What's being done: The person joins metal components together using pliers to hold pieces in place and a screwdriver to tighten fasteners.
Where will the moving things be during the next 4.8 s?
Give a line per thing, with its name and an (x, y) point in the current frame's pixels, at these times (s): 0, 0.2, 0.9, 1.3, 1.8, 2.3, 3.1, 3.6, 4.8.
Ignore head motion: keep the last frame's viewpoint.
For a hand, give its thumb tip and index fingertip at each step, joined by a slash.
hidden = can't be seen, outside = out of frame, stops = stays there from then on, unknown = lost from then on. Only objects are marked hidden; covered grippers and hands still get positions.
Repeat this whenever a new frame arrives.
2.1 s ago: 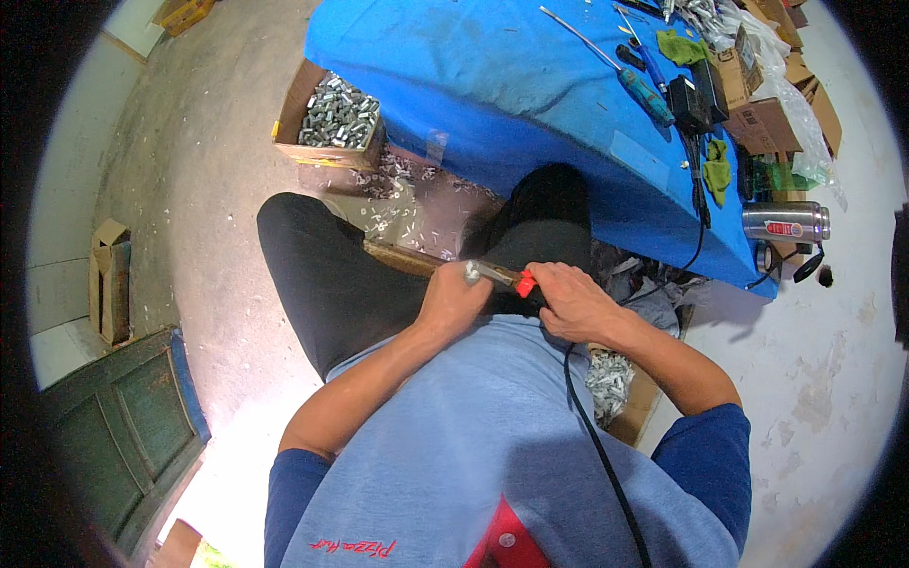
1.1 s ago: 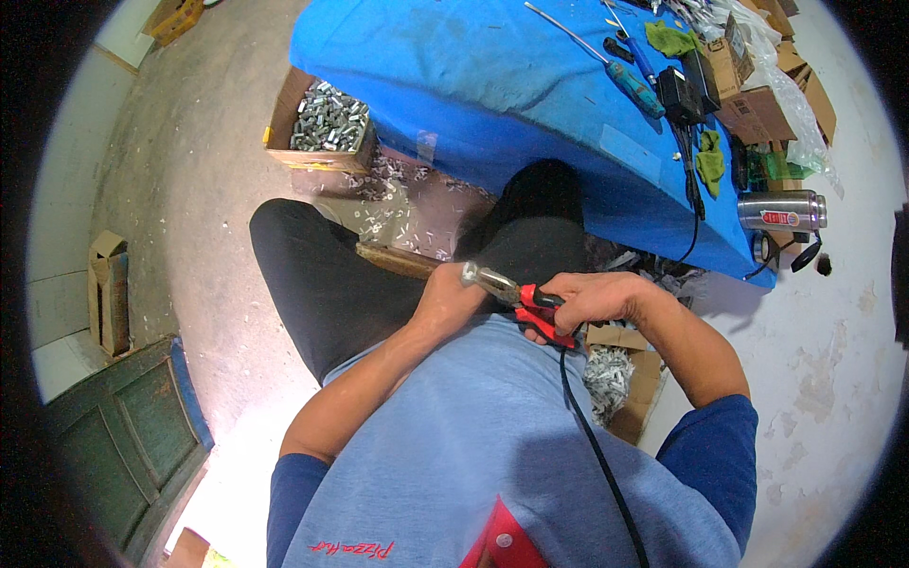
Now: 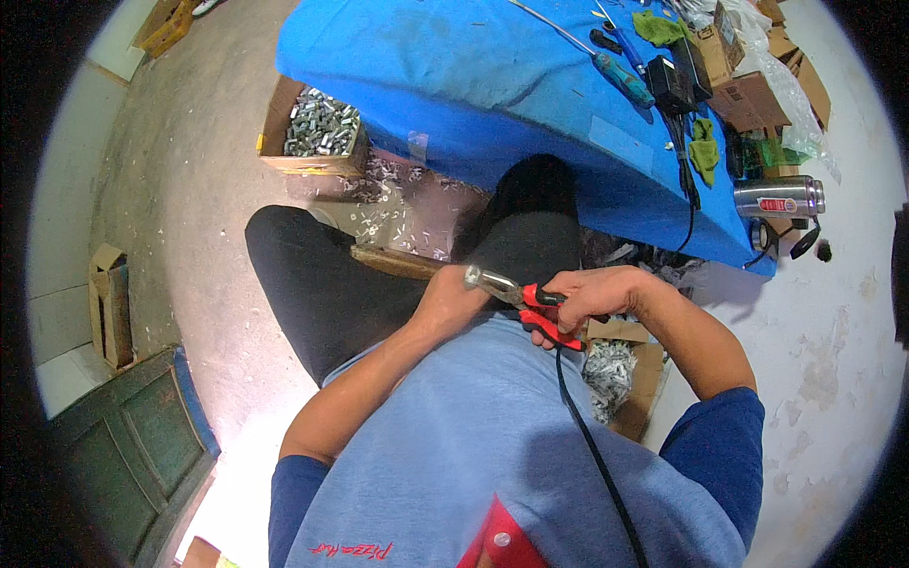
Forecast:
small silver metal cylinder: (472, 275) (472, 277) (477, 280) (473, 278) (475, 281) (484, 284) stops
left hand: (489, 285)/(484, 292) (490, 286)/(486, 291) (496, 286)/(487, 301) (491, 288)/(487, 298) (498, 292)/(499, 294) stops
right hand: (566, 332)/(541, 334) (568, 334)/(539, 334) (556, 319)/(537, 315) (559, 338)/(550, 333) (566, 335)/(543, 337) (566, 345)/(536, 341) (573, 339)/(546, 336) stops

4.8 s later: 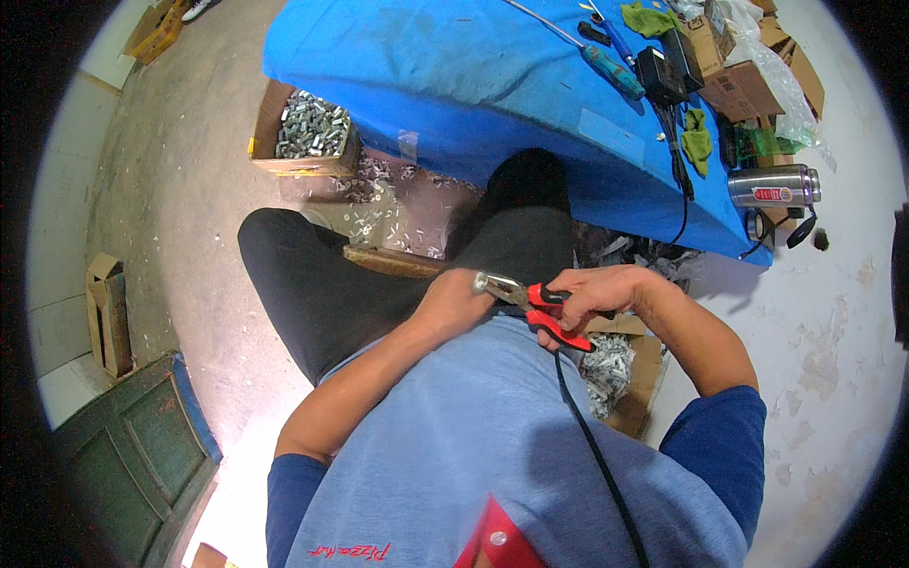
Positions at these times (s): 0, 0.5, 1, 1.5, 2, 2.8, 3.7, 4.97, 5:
red and black pliers: (533, 304) (529, 305) (531, 307) (533, 307) (534, 307) (540, 289) (531, 299) (520, 291) (520, 291)
right hand: (567, 331)/(541, 329) (553, 337)/(544, 337) (549, 343)/(553, 335) (550, 336)/(556, 327) (563, 329)/(559, 320) (558, 312)/(547, 303) (554, 326)/(550, 318) (543, 314)/(541, 289) (544, 314)/(542, 289)

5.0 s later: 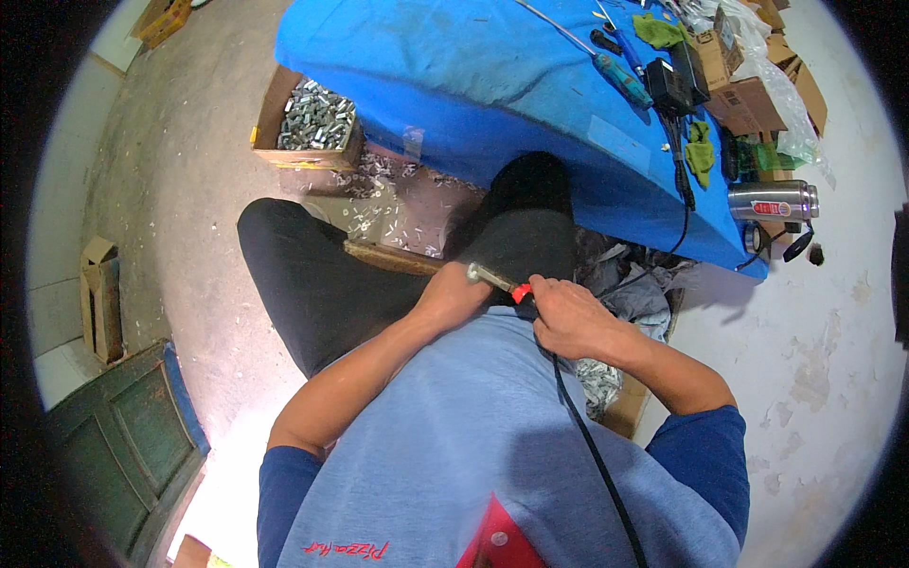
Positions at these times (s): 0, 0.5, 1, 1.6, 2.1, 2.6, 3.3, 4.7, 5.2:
red and black pliers: (521, 293) (520, 285) (536, 273) (519, 306) (523, 298) (520, 301) (520, 296) (524, 292) (529, 296)
left hand: (486, 283)/(479, 286) (487, 283)/(481, 289) (489, 282)/(478, 290) (488, 277)/(475, 282) (488, 276)/(474, 280) (487, 276)/(477, 273) (486, 273)/(473, 269) (480, 264)/(474, 264) (483, 271)/(480, 270)
right hand: (544, 316)/(543, 292) (544, 308)/(541, 278) (555, 296)/(549, 263) (551, 334)/(528, 334) (555, 326)/(526, 319) (544, 329)/(525, 325) (542, 321)/(521, 323) (549, 319)/(524, 323) (554, 317)/(530, 321)

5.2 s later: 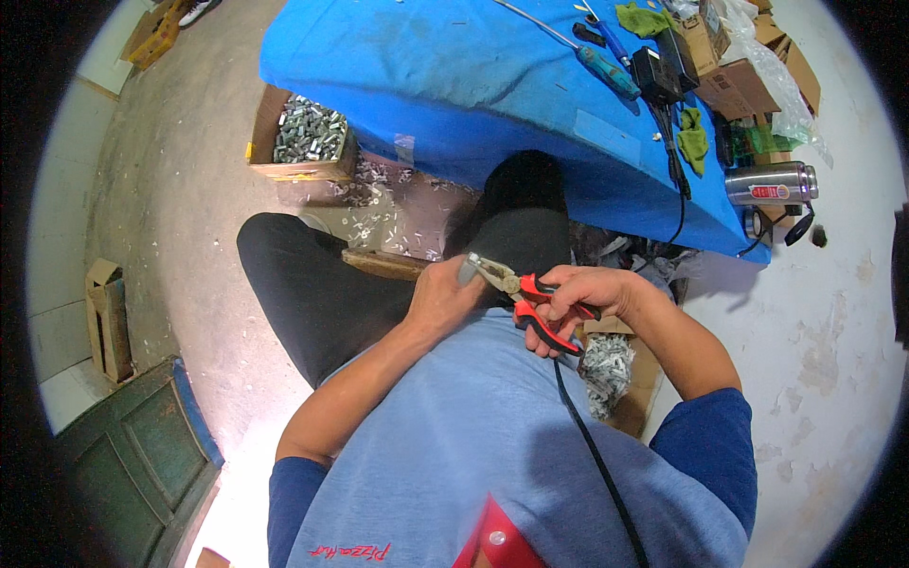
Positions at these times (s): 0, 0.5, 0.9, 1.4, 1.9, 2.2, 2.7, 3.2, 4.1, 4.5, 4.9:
red and black pliers: (524, 295) (520, 302) (520, 300) (524, 305) (525, 307) (520, 284) (528, 264) (512, 287) (514, 296) stops
right hand: (551, 315)/(527, 320) (544, 325)/(514, 325) (545, 326)/(518, 326) (546, 324)/(516, 331) (527, 318)/(520, 336) (520, 307)/(528, 298) (534, 293)/(522, 283) (537, 313)/(513, 318) (537, 317)/(513, 326) stops

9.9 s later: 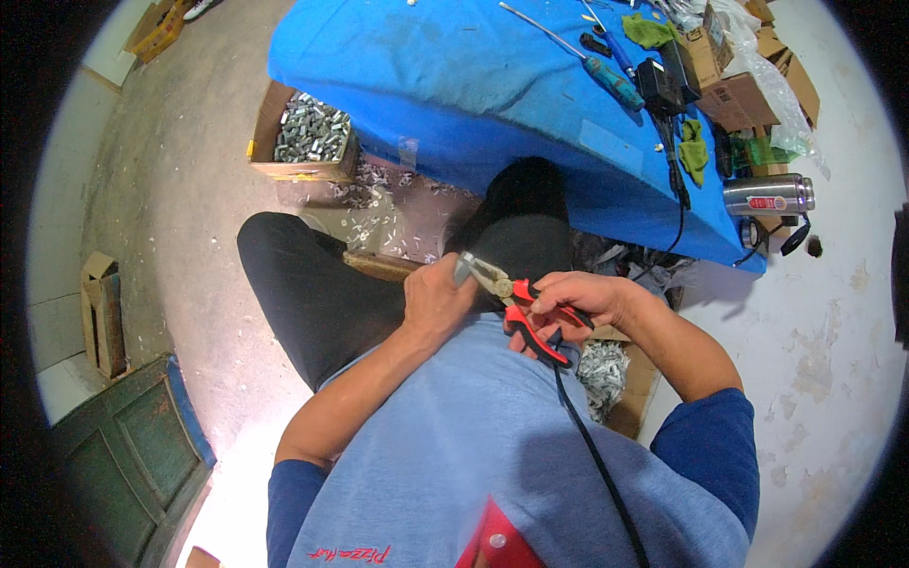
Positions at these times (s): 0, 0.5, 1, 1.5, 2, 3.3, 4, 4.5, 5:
right hand: (533, 309)/(516, 328) (532, 307)/(522, 322) (526, 303)/(514, 325) (534, 341)/(507, 337) (536, 325)/(510, 317) (525, 319)/(503, 327) (515, 318)/(508, 321) (531, 313)/(514, 317) (532, 311)/(512, 320)

